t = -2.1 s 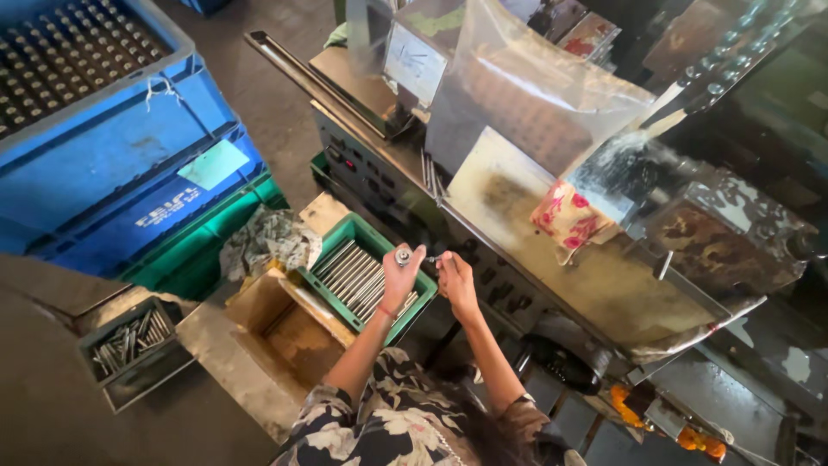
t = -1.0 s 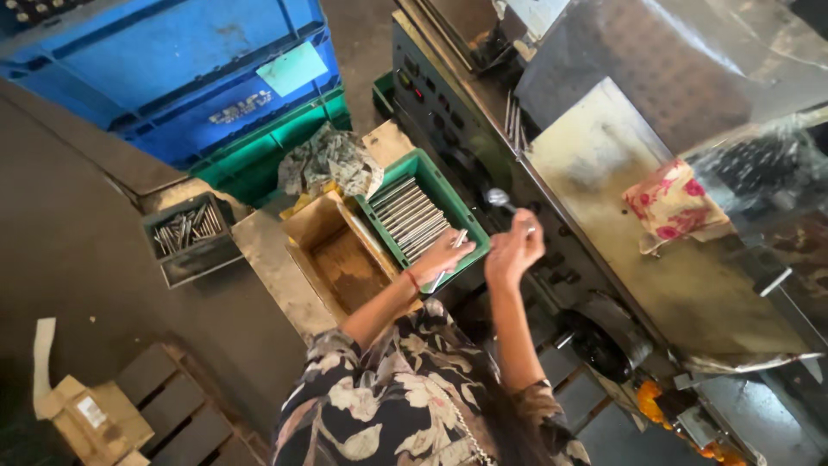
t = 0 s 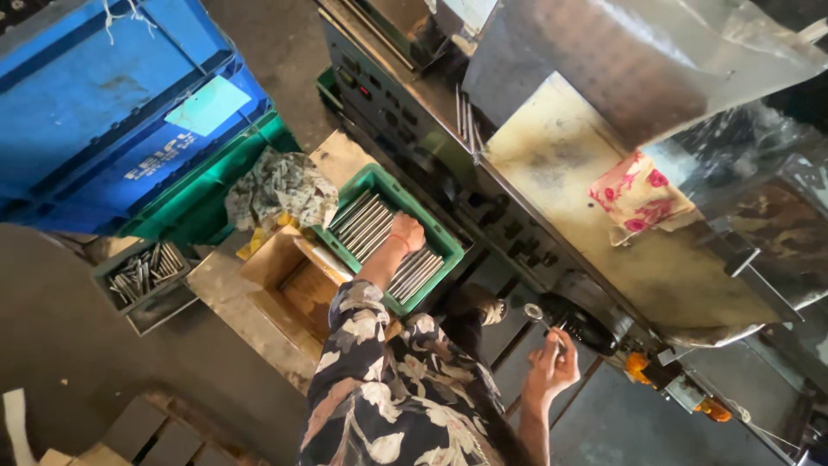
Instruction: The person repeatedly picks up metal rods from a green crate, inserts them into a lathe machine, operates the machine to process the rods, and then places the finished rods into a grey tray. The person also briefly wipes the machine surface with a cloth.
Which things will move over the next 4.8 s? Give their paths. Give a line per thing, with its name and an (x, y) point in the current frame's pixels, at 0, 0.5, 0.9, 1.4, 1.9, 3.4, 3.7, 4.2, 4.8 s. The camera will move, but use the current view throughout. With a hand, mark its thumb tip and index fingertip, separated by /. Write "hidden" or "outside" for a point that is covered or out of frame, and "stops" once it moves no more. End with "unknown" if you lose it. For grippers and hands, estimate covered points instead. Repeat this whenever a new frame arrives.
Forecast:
metal ring clamp with a stem (lathe dog): (536, 315) (524, 295) (525, 298) (524, 293) (522, 318) (510, 321) (512, 323) (508, 323) (513, 335)
left hand: (426, 236)/(418, 234) (446, 260)/(446, 250) (425, 258)/(427, 225) (389, 234)/(380, 210) (364, 204)/(374, 194) (364, 205)/(364, 197) (378, 200)/(376, 199) (286, 273)/(285, 270) (313, 281)/(295, 264)
right hand: (552, 334)/(553, 330) (539, 313)/(542, 308) (542, 315)/(543, 310) (540, 309)/(541, 304) (539, 336)/(541, 330) (526, 339)/(528, 332) (528, 340)/(530, 333) (524, 337)/(526, 330) (530, 351)/(532, 344)

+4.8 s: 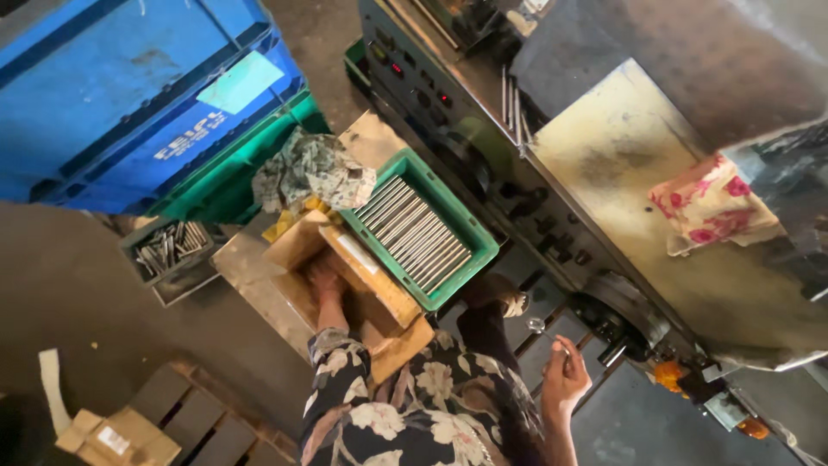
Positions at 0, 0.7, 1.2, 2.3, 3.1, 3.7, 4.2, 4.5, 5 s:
metal ring clamp with a stem (lathe dog): (538, 328) (524, 322) (506, 276) (560, 246) (612, 251) (636, 281) (688, 283) (724, 275) (736, 96)
steel rod: hidden (360, 280) (394, 233) (544, 279) (608, 274) (632, 307) (667, 312) (736, 297) (766, 134)
left hand: (337, 258)/(320, 239) (369, 269)/(361, 269) (394, 244)/(392, 231) (539, 232)/(541, 217) (588, 243)/(580, 236) (603, 271)/(590, 261) (634, 276)/(626, 270) (668, 275)/(652, 271) (713, 93)/(692, 82)
right hand: (555, 346)/(557, 339) (539, 336)/(541, 329) (517, 284)/(518, 276) (562, 250)/(559, 242) (575, 258)/(594, 257) (583, 295)/(594, 290) (612, 308)/(598, 312) (627, 302)/(606, 308) outside

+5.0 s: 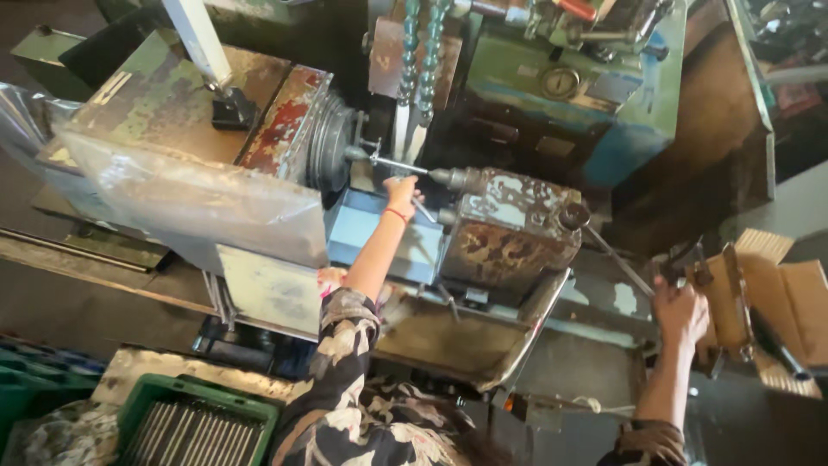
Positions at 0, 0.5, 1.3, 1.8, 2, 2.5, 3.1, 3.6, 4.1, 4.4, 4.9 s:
metal ring clamp with a stem (lathe dog): (395, 183) (379, 176) (375, 162) (378, 156) (378, 156) (378, 156) hidden hidden hidden hidden hidden
metal ring clamp with a stem (lathe dog): (375, 155) (378, 159) (376, 163) (369, 158) (389, 120) (370, 252) (258, 351) (218, 412) (185, 428) outside (173, 422)
steel rod: (414, 202) (403, 195) (403, 165) (408, 161) (408, 161) (408, 161) (408, 161) hidden hidden hidden hidden
steel rod: (401, 164) (400, 173) (391, 170) (389, 169) (398, 146) (376, 277) (268, 378) (247, 404) (233, 415) outside (211, 437)
flat metal snap gauge: hidden hidden hidden hidden hidden hidden (474, 250) (329, 335) (337, 346) (344, 346) (515, 250)
left hand: (420, 168)/(405, 168) (399, 168)/(391, 167) (390, 160)/(370, 158) (386, 152)/(366, 156) (400, 131)/(389, 133) (387, 250)/(386, 256) (271, 318)/(290, 333) (276, 329)/(275, 314) (250, 331)/(251, 342) (275, 350)/(267, 350) (251, 340)/(256, 348)
right hand: (653, 270)/(670, 295) (660, 299)/(659, 315) (668, 307)/(667, 327) (652, 318)/(683, 315) (630, 389)/(619, 411) (585, 387)/(580, 392) (476, 239)/(484, 248) (326, 343)/(334, 341) (336, 343)/(344, 345) (341, 341)/(349, 348) (498, 241)/(508, 243)

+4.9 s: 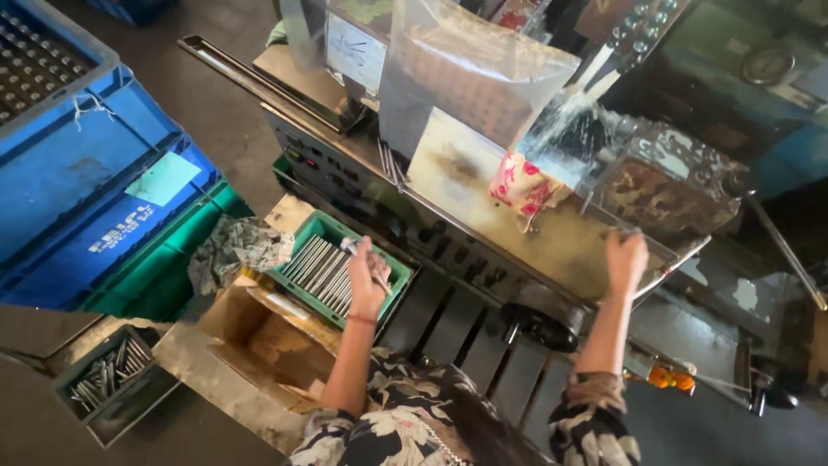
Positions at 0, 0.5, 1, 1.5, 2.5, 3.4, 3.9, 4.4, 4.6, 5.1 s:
metal ring clamp with a stem (lathe dog): (349, 246) (415, 251) (393, 280) (360, 274) (457, 300) (461, 306) (471, 317) (395, 308) (358, 317) (346, 315)
steel rod: (370, 269) (414, 274) (398, 281) (375, 277) (341, 298) hidden hidden hidden hidden hidden
left hand: (368, 237)/(368, 245) (429, 245)/(426, 253) (416, 258)/(403, 277) (389, 252)/(386, 274) (357, 289)/(359, 280) (354, 318)/(355, 301) (410, 313)/(409, 318) (304, 275)/(283, 262) (296, 269)/(294, 270) (315, 291)/(317, 282)
right hand: (614, 222)/(622, 228) (508, 245)/(493, 254) (436, 258)/(430, 272) (401, 264)/(399, 262) (501, 319)/(504, 314) (500, 332)/(503, 326) (509, 340)/(510, 336) (423, 309)/(424, 304) (380, 310)/(380, 309) (360, 309)/(364, 283)

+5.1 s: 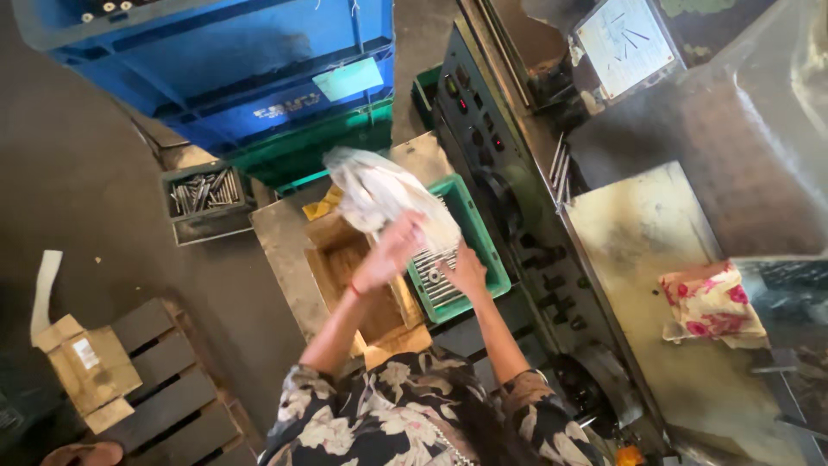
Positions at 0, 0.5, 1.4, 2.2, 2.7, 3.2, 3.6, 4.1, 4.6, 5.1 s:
stained white patterned rag: (388, 197) (492, 321) (450, 365) (368, 352) (402, 348) (352, 360) (208, 346) (213, 357) (234, 346) (319, 346)
open brown cardboard box: (362, 285) (362, 285) (362, 285) (362, 285) (362, 285) (362, 285) (379, 262) (384, 243) (440, 387) (491, 422)
left hand: (420, 236)/(426, 229) (490, 294)/(489, 274) (461, 286)/(476, 278) (429, 380)/(424, 311) (434, 377)/(472, 322) (357, 290)/(377, 282) (187, 323)/(206, 298) (195, 316)/(214, 294) (229, 301)/(247, 283) (296, 293)/(313, 279)
right hand: (438, 261)/(454, 240) (480, 311)/(481, 282) (447, 314)/(455, 287) (410, 306)/(411, 282) (437, 300)/(440, 276) (372, 352)/(359, 324) (403, 324)/(393, 292) (408, 298)/(394, 280) (527, 426)/(507, 399) (492, 436)/(500, 433)

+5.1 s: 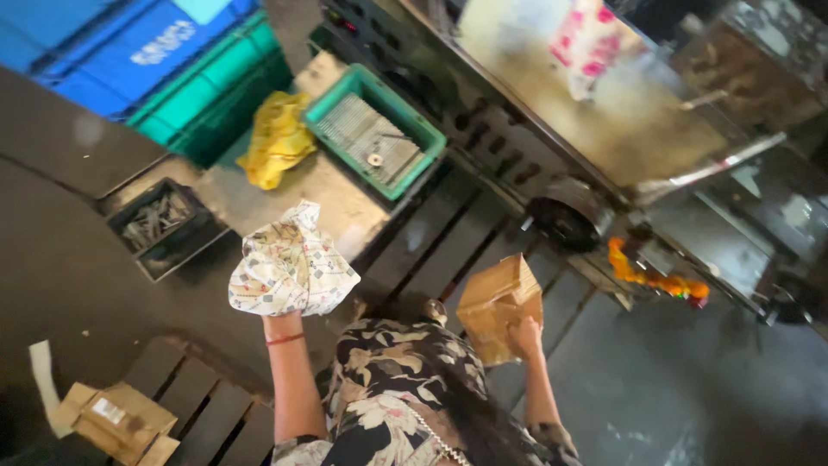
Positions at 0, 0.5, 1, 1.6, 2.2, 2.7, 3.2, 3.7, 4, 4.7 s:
stained white patterned rag: (291, 265) (315, 273) (369, 275) (421, 274) (359, 282) (332, 253) (243, 227) (241, 231) (243, 219) (234, 227)
open brown cardboard box: (499, 308) (548, 347) (559, 308) (559, 308) (559, 308) hidden hidden hidden hidden hidden
left hand: (265, 255)/(277, 239) (297, 263)/(308, 249) (353, 270)/(364, 259) (463, 269)/(450, 248) (358, 306)/(345, 276) outside/(171, 459) (1, 445)/(51, 419) (206, 391)/(208, 376) (186, 420)/(192, 419) (180, 268)/(163, 273)
right hand: (504, 316)/(511, 312) (572, 323)/(582, 325) (465, 279)/(472, 254) (437, 254)/(434, 236) (348, 274)/(343, 258) (329, 232)/(326, 216) (244, 203)/(245, 191) (244, 206)/(248, 195) (242, 188)/(250, 181) (221, 213)/(235, 208)

